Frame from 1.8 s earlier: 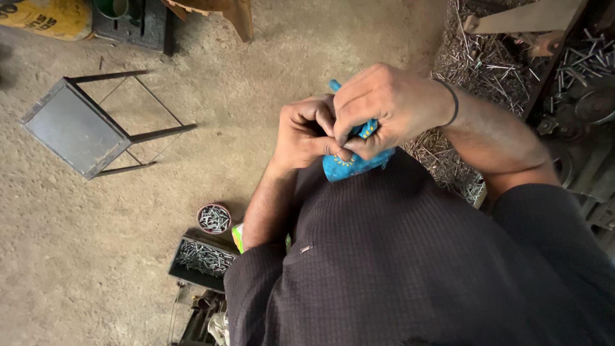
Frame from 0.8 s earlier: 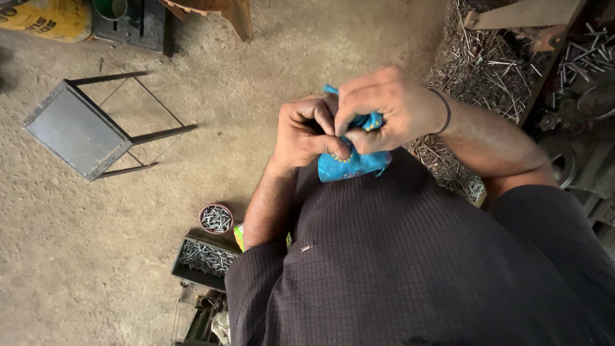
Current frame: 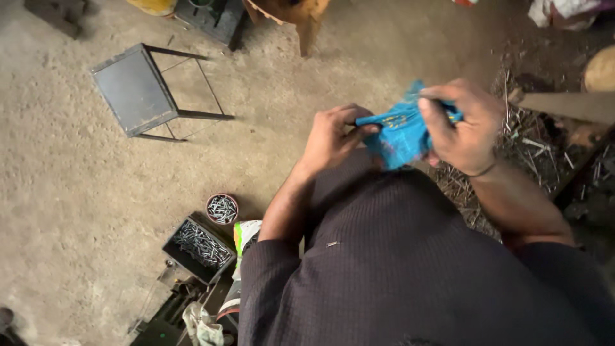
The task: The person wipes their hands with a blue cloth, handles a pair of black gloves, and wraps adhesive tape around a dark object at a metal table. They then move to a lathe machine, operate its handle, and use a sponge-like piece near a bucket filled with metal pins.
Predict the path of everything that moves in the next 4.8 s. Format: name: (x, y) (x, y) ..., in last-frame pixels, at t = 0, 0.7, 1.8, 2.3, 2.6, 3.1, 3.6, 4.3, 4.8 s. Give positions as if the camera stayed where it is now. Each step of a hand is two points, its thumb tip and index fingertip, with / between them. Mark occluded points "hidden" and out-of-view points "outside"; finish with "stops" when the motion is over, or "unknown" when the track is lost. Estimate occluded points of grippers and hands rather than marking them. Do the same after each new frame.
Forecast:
blue patterned cloth: (402, 130) (382, 85) (443, 38) outside (479, 15) outside outside outside outside
left hand: (378, 131)/(373, 120) (359, 108)/(362, 102) outside/(429, 9) outside/(467, 5) outside/(462, 1) (476, 21)/(476, 3) outside outside outside
right hand: (420, 101)/(424, 94) (394, 98)/(403, 86) unknown

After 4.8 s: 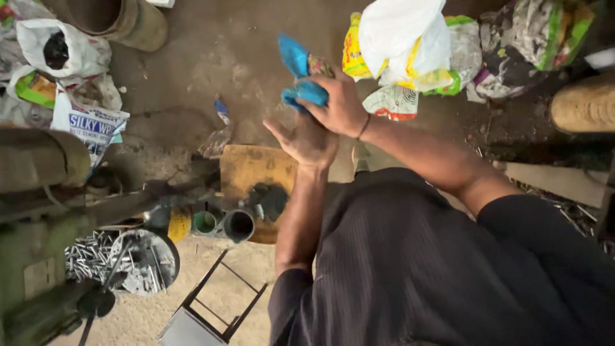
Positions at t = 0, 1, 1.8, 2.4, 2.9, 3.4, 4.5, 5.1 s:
blue patterned cloth: (305, 77) outside outside outside outside outside outside outside
left hand: (264, 124)/(307, 81) outside outside outside outside outside outside outside
right hand: (295, 100)/(296, 76) outside outside outside outside outside outside outside

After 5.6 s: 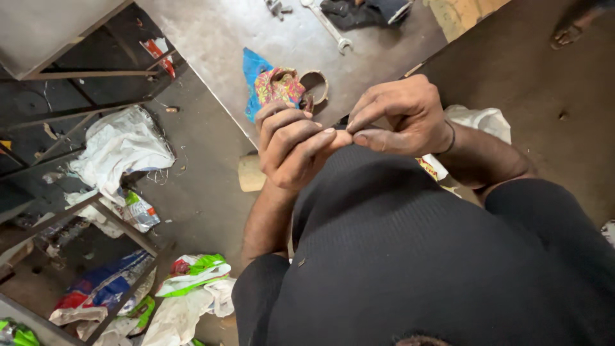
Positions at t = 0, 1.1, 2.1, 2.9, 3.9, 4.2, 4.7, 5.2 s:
blue patterned cloth: (270, 86) (270, 86) (270, 86) (286, 96) (358, 39) (303, 73) (339, 72) (321, 68)
left hand: (354, 135)/(330, 133) (348, 137)/(350, 124) (359, 137)/(345, 135) (250, 76)/(274, 82) (328, 75)/(313, 47) (352, 78)/(335, 43) (353, 102)/(359, 85) (326, 77)/(323, 57)
right hand: (359, 134)/(357, 126) (366, 132)/(374, 128) (341, 111)/(335, 89) (311, 108)/(304, 66) (367, 9)/(340, 2) (338, 50)/(325, 34) (356, 20)/(341, 31) (346, 73)/(337, 50)

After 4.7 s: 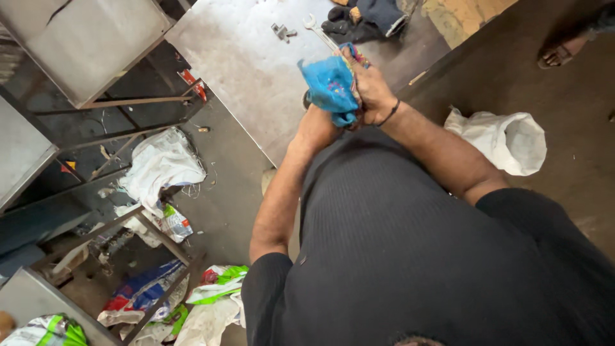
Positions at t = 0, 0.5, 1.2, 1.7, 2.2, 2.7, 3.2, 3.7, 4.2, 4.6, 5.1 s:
blue patterned cloth: (334, 85) (315, 81) (334, 68) (327, 78) (322, 85) stops
left hand: (352, 112)/(357, 95) (322, 90)/(321, 72) (285, 123)/(280, 121) (292, 129)/(286, 127) (322, 140)/(308, 145) (333, 148)/(315, 152) (338, 154)/(324, 150) (345, 156)/(329, 152) (346, 163)/(329, 153) (341, 161)/(331, 149) (344, 157)/(329, 148)
right hand: (344, 36)/(331, 47) (334, 85)/(325, 65) (311, 80)/(319, 38) (330, 98)/(334, 65) (331, 144)/(328, 133) (334, 157)/(333, 148) (346, 157)/(341, 147) (351, 158)/(350, 151) stops

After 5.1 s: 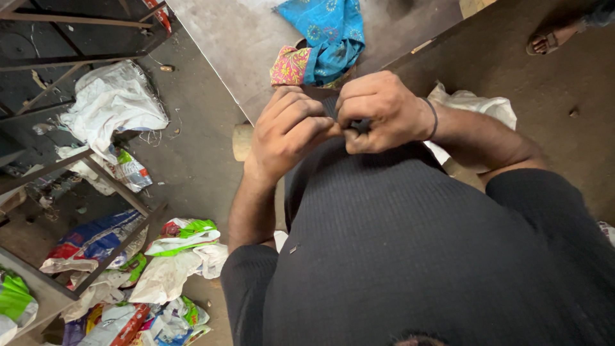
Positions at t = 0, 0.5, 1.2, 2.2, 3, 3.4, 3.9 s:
left hand: (342, 133)/(327, 121) (346, 130)/(324, 117) (340, 134)/(325, 120) (329, 120)/(318, 111) (314, 112)/(303, 111) (314, 114)/(303, 111) (329, 124)/(318, 120)
right hand: (347, 132)/(350, 124) (350, 127)/(352, 119) (348, 129)/(347, 123) (354, 116)/(359, 109) (347, 104)/(349, 100) (344, 107)/(344, 103) (331, 136)/(333, 118)

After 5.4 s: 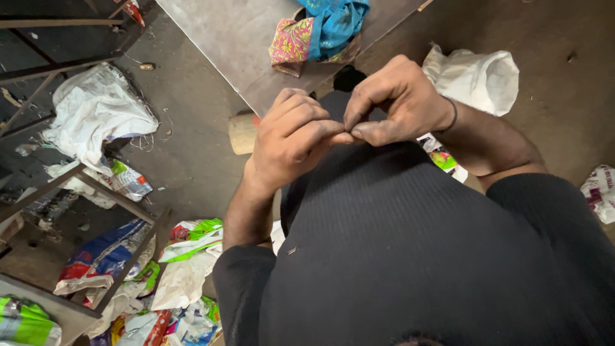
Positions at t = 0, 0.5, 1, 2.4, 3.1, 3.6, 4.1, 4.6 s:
blue patterned cloth: (320, 32) (320, 32) (320, 32) outside (611, 224) (614, 241) outside outside
left hand: (353, 143)/(338, 127) (346, 148)/(330, 134) (335, 147)/(318, 131) (347, 39)/(343, 15) outside outside outside outside
right hand: (358, 133)/(356, 126) (350, 139)/(348, 135) (342, 134)/(339, 132) (445, 128)/(448, 129) (556, 205)/(576, 202) (588, 226)/(599, 228) outside outside

